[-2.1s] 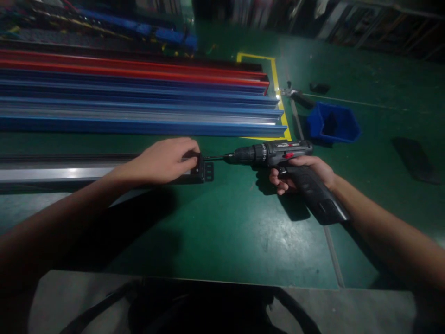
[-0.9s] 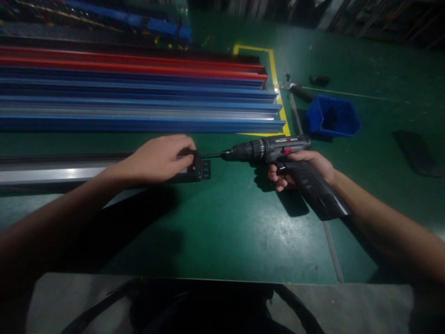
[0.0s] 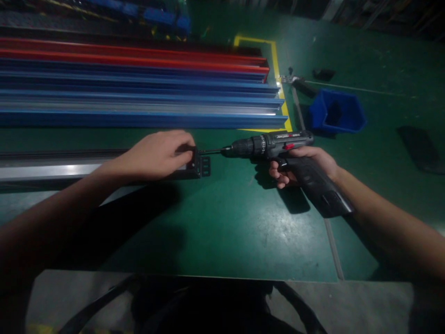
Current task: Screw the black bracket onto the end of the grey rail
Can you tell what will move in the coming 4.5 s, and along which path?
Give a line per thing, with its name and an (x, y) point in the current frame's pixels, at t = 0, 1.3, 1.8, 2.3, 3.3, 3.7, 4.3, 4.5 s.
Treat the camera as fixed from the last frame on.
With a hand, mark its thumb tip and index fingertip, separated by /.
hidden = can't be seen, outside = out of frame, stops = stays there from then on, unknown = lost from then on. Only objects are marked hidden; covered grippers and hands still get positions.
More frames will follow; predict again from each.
right hand: (291, 152)/(273, 164) (290, 151)/(274, 164) (291, 154)/(276, 164) (294, 159)/(276, 167) (292, 162)/(279, 170) (292, 164)/(280, 172) (292, 163)/(279, 172) (291, 159)/(277, 169)

